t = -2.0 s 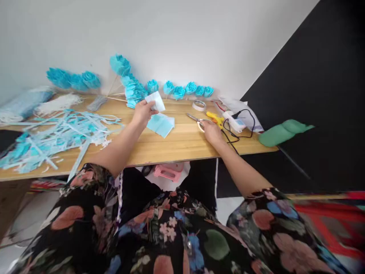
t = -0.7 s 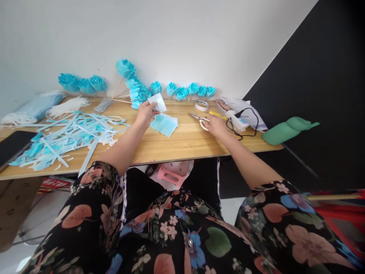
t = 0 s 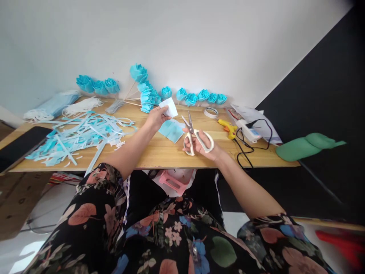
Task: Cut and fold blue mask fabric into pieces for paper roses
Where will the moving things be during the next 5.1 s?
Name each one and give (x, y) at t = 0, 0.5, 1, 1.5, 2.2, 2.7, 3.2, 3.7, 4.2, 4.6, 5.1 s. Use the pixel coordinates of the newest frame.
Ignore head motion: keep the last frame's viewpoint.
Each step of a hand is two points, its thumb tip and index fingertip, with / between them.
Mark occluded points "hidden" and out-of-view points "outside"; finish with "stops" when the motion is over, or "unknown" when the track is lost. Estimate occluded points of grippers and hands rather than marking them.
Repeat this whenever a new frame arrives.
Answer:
white-handled scissors: (193, 135) (189, 131) (187, 126) (187, 122) (188, 123) (187, 124) (185, 123) (182, 118) stops
left hand: (170, 105)/(169, 107) (166, 105)/(167, 107) (170, 107)/(171, 109) (167, 107)/(170, 107) (168, 106)/(170, 108) (170, 104)/(169, 106) (176, 108)/(174, 109) (171, 105)/(170, 106) (172, 107)/(172, 107) (172, 106)/(172, 108) (177, 109)/(175, 112)
right hand: (198, 128)/(185, 131) (191, 126)/(180, 130) (189, 121)/(178, 125) (195, 116)/(180, 122) (193, 118)/(180, 125) (193, 119)/(180, 125) (191, 118)/(179, 123) (189, 112)/(178, 120) (190, 113)/(177, 115) (188, 115)/(177, 115) (189, 115)/(176, 121)

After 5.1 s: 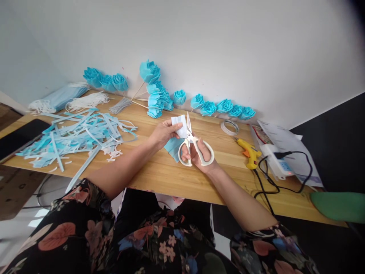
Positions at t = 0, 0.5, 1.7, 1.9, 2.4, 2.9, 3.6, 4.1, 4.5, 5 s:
white-handled scissors: (192, 141) (192, 140) (193, 140) (194, 139) (196, 139) (209, 133) (212, 140) (226, 143) stops
small folded white-blue mask piece: (180, 126) (180, 126) (179, 126) (182, 130) (183, 130) (178, 125) (184, 129) (191, 127) (213, 118) (204, 124)
left hand: (186, 123)/(184, 126) (185, 123)/(184, 126) (185, 123)/(183, 125) (188, 127)/(186, 128) (188, 127)/(186, 129) (184, 122)/(180, 124) (193, 126)/(186, 128) (186, 120)/(183, 131) (188, 127)/(185, 132) (193, 135)/(185, 139)
right hand: (200, 137)/(182, 139) (199, 138)/(185, 128) (197, 138)/(186, 126) (198, 138)/(186, 126) (200, 137)/(191, 123) (202, 132)/(208, 122) (202, 131)/(200, 125) (190, 129)/(192, 131) (210, 122)/(208, 122) (208, 126)/(206, 126)

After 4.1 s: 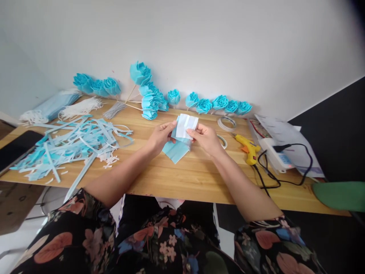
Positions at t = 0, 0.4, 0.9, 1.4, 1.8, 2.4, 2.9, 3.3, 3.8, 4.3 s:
small folded white-blue mask piece: (186, 127) (208, 116) (199, 123) (198, 124) (194, 126) (190, 135) (191, 134) (189, 136) (189, 138) (183, 136)
left hand: (180, 120)/(178, 132) (183, 127)/(180, 133) (188, 136)/(181, 140) (177, 130)/(181, 130) (183, 124)/(186, 130) (186, 135)/(185, 140) (190, 134)/(187, 136) (187, 134)/(185, 138) (187, 134)/(184, 138) (184, 132)/(182, 137)
right hand: (185, 130)/(187, 131) (205, 120)/(203, 121) (203, 125)/(202, 125) (196, 128)/(197, 128) (193, 129)/(194, 128) (192, 130)/(191, 121) (193, 130)/(194, 131) (191, 132)/(190, 125) (194, 129)/(193, 136) (190, 136)/(185, 131)

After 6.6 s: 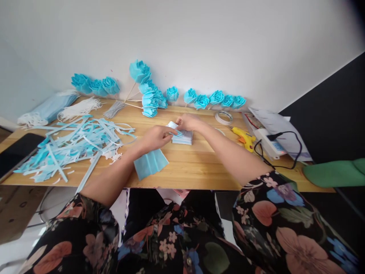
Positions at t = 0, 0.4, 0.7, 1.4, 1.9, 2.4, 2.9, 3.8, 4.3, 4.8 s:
small folded white-blue mask piece: (173, 126) (176, 126) (178, 126) (180, 128) (179, 131) (186, 119) (183, 135) hidden hidden hidden
stack of cut mask squares: (183, 138) (183, 138) (183, 138) (183, 138) (183, 138) (183, 138) (183, 138) (175, 129) (177, 129) (178, 133)
left hand: (170, 136)/(177, 135) (172, 142)/(176, 142) (172, 142)/(176, 143) (172, 143)/(175, 146) (172, 142)/(175, 146) (165, 127)/(168, 127) (165, 127)/(168, 128) (178, 137)/(168, 106) (177, 133)/(173, 109) (176, 125)/(171, 127)
right hand: (176, 130)/(177, 129) (178, 125)/(180, 126) (180, 124)/(184, 125) (180, 127)/(184, 127) (178, 130)/(184, 131) (185, 118)/(189, 117) (184, 136)/(181, 131) (178, 133)/(179, 119) (178, 134)/(176, 120) (178, 135)/(175, 126)

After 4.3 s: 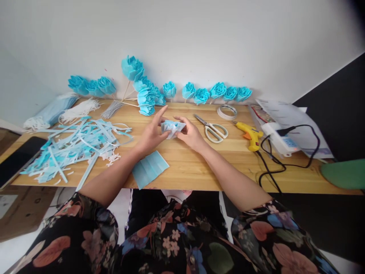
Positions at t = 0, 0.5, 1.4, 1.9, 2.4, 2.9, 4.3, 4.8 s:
left hand: (172, 131)/(167, 106) (169, 124)/(166, 126) (172, 129)/(170, 125) (168, 126)/(166, 128) (167, 126)/(164, 127) (167, 129)/(166, 131) (175, 135)/(170, 106) (174, 136)/(170, 110)
right hand: (174, 133)/(172, 118) (175, 133)/(171, 124) (175, 134)/(169, 125) (175, 134)/(169, 122) (173, 134)/(171, 122) (174, 136)/(171, 120) (176, 134)/(171, 120) (177, 133)/(176, 115)

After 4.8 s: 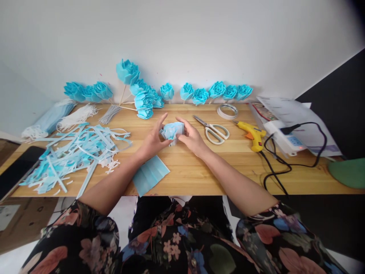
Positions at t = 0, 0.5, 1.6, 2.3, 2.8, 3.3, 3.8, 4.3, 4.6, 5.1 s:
left hand: (173, 139)/(167, 113) (170, 138)/(168, 114) (170, 135)/(163, 113) (167, 130)/(163, 129) (169, 131)/(165, 131) (169, 134)/(166, 131) (170, 133)/(166, 131) (171, 133)/(165, 131) (172, 133)/(165, 131) (166, 123)/(164, 132)
right hand: (176, 136)/(174, 117) (175, 138)/(176, 113) (175, 136)/(171, 120) (183, 127)/(181, 125) (176, 131)/(177, 129) (176, 131)/(178, 132) (177, 131)/(178, 122) (177, 131)/(178, 125) (177, 130)/(178, 130) (178, 129)/(180, 129)

